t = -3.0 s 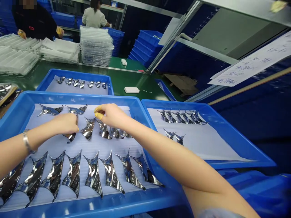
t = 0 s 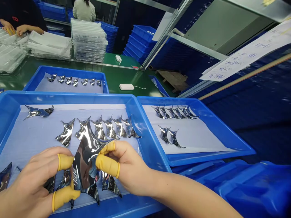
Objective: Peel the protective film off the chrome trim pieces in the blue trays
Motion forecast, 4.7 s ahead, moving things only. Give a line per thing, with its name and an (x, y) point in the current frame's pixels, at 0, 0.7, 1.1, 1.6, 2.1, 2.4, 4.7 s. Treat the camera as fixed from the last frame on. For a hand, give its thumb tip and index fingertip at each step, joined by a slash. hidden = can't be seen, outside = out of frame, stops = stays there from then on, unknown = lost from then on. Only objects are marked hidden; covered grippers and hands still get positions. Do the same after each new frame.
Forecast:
curved chrome trim piece: (87, 159) (88, 155) (86, 164) (83, 161) (80, 164) (80, 169) (45, 136)
left hand: (73, 190)/(75, 168) (74, 179)/(76, 176) (68, 191)/(74, 185) (61, 183)/(72, 172) (74, 165)/(75, 165) (77, 160)/(77, 172) (22, 112)/(25, 109)
right hand: (89, 166)/(94, 165) (95, 148)/(102, 153) (88, 151)/(93, 154) (85, 150)/(90, 155) (80, 163)/(91, 164) (84, 164)/(78, 163) (34, 127)/(41, 126)

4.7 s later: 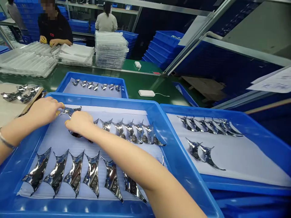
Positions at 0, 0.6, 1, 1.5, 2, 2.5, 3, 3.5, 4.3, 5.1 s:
curved chrome trim piece: (70, 111) (72, 109) (78, 123) (118, 165) (132, 163) (131, 164) (129, 172) (132, 174) (128, 158) (128, 155)
left hand: (59, 110)/(61, 108) (68, 111)/(67, 109) (88, 127)/(90, 131) (120, 157)/(120, 141) (114, 173)/(117, 172) (114, 172)/(117, 174) (110, 170)/(117, 167) (110, 169)/(119, 163) (107, 184)/(113, 170) (111, 170)/(111, 177)
right hand: (69, 123)/(73, 123) (105, 128)/(106, 131) (116, 145)/(110, 132) (119, 182)/(127, 188) (135, 190)/(149, 193) (135, 188)/(149, 195) (128, 181)/(130, 187) (134, 177)/(136, 185) (137, 160)/(141, 164) (136, 160)/(136, 163)

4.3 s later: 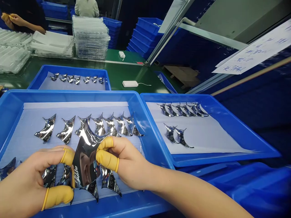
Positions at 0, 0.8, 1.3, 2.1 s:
left hand: (69, 186)/(76, 170) (74, 171)/(75, 177) (75, 179)/(71, 182) (74, 183)/(74, 187)

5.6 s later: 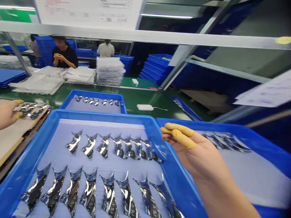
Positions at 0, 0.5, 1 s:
left hand: (27, 107)/(23, 104) (92, 153)/(100, 146) (126, 154)/(133, 150)
right hand: (168, 129)/(166, 127) (180, 137)/(175, 134) (205, 144)/(198, 141)

